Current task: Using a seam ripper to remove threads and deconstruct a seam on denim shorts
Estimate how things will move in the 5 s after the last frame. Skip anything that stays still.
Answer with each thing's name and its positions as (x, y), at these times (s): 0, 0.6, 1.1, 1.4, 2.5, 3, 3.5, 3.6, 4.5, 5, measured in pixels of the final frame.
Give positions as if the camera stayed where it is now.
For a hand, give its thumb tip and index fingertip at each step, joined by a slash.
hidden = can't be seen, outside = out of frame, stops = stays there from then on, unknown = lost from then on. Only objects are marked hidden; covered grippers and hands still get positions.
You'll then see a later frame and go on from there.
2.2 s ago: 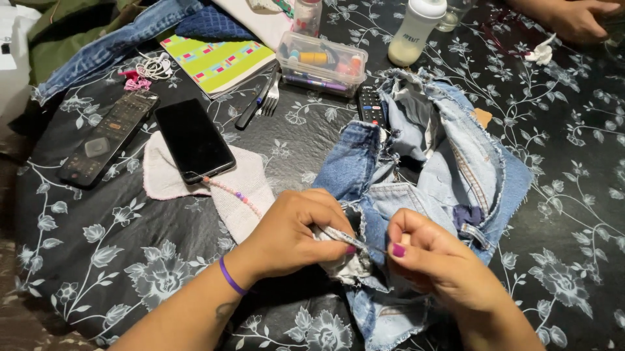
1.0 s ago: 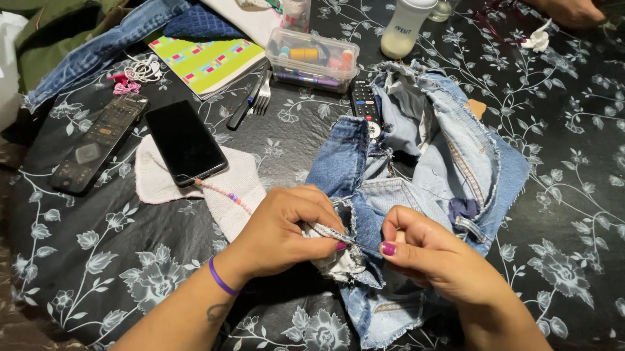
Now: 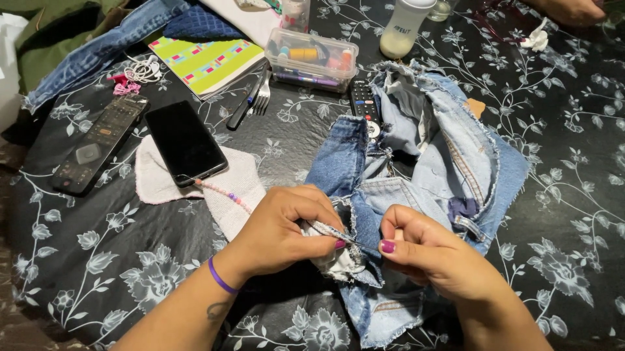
left hand: (340, 240)/(341, 237) (343, 240)/(343, 235) (351, 245)/(345, 238) (353, 249)/(349, 244) (347, 241)/(344, 237) (347, 242)/(343, 238) (349, 248)/(347, 244) (349, 246)/(344, 241) (351, 247)/(345, 242) (351, 252)/(346, 245)
right hand: (382, 245)/(394, 248) (374, 242)/(387, 245) (374, 243)/(386, 243) (373, 242)/(386, 243) (383, 243)/(395, 244) (381, 244)/(395, 247) (371, 246)/(386, 247) (374, 245)/(386, 246) (377, 245)/(389, 247) (365, 243)/(375, 242)

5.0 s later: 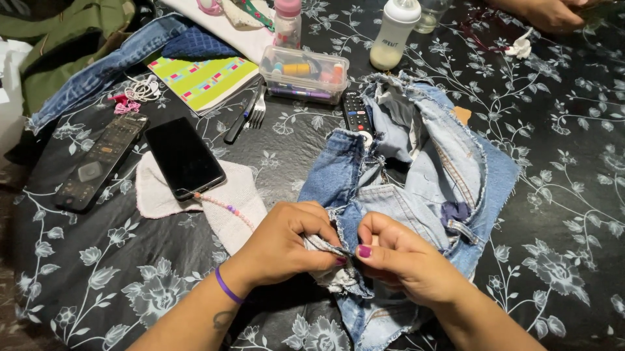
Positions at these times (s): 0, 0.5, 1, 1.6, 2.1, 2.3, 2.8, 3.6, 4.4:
yellow-handled seam ripper snips: (354, 254) (378, 253) (369, 257) (359, 261) (372, 254) (370, 254) (368, 254) (362, 250) (369, 251)
left hand: (344, 259)/(339, 253) (342, 255)/(334, 246) (342, 254)/(336, 246) (347, 261)/(343, 255) (342, 251)/(336, 244) (343, 251)/(338, 245) (342, 252)/(338, 247) (340, 251)/(337, 245) (334, 246)/(333, 241)
right hand: (358, 250)/(368, 249) (385, 248)/(393, 250) (376, 253)/(389, 255) (367, 257)/(378, 258) (380, 250)/(392, 253) (379, 251)/(392, 253) (375, 250)/(389, 254) (369, 250)/(382, 246) (378, 251)/(391, 253)

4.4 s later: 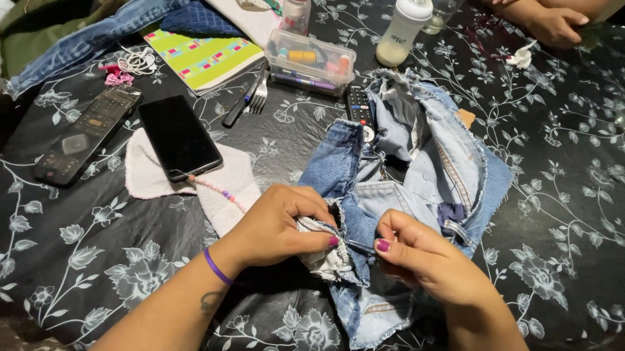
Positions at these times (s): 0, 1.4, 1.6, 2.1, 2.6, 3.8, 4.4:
frayed blue denim shorts: (398, 191) (401, 193) (401, 194) (407, 195) (408, 201) (410, 195) (408, 203)
yellow-handled seam ripper snips: (369, 247) (359, 239) (357, 240) (357, 240) (363, 258) (413, 224) (386, 246)
left hand: (336, 239)/(335, 234) (335, 236)/(338, 227) (338, 239)/(338, 230) (337, 237)/(338, 227) (334, 242)/(338, 234) (334, 238)/(337, 235) (341, 231)/(324, 250)
right hand: (379, 246)/(391, 249) (366, 240)/(379, 239) (363, 237)/(375, 240) (363, 234)/(372, 236) (363, 252)/(382, 243) (388, 218)/(415, 208) (357, 241)/(372, 225)

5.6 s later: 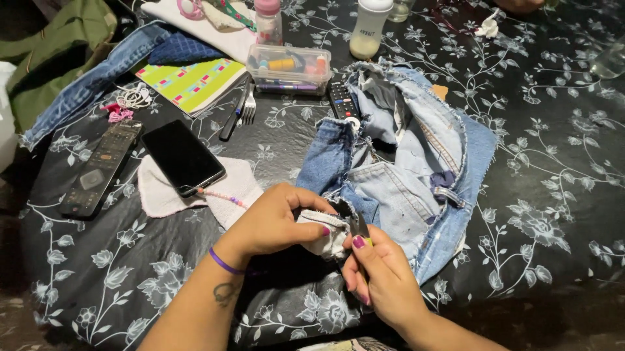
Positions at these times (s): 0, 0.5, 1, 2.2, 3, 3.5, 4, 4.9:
yellow-handled seam ripper snips: (362, 235) (350, 244) (350, 245) (355, 240) (359, 232) (350, 243) (348, 241) (350, 262)
right hand: (355, 237)/(345, 248) (344, 250)/(343, 262) (344, 251)/(346, 265) (347, 246)/(346, 258) (350, 234)/(347, 246) (343, 247)/(341, 258) (339, 243)/(336, 251) (357, 238)/(336, 252)

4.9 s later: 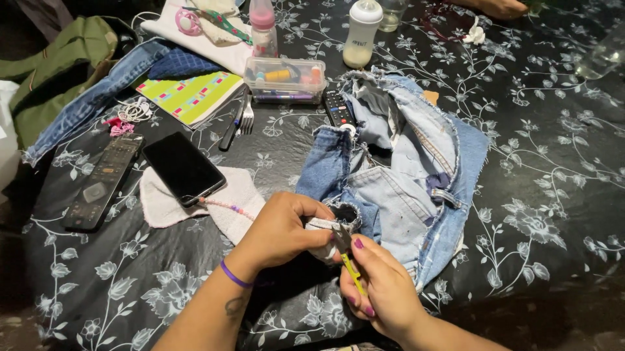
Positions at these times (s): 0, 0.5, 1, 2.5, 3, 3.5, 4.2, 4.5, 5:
yellow-handled seam ripper snips: (351, 265) (359, 250) (360, 243) (385, 221) (366, 238) (370, 243) (371, 242) (382, 228) (358, 270)
left hand: (326, 234)/(332, 229) (330, 239)/(334, 232) (326, 238)/(335, 233) (334, 238)/(333, 229) (330, 234)/(334, 235) (331, 235)/(334, 235) (329, 234)/(332, 234) (328, 236)/(331, 234) (338, 226)/(339, 231)
right hand: (356, 241)/(336, 256) (366, 230)/(344, 243) (338, 227)/(347, 220) (359, 201)/(367, 203) (351, 225)/(354, 221) (351, 228)/(361, 230) (348, 232)/(354, 223) (360, 217)/(361, 213) (362, 250)/(343, 271)

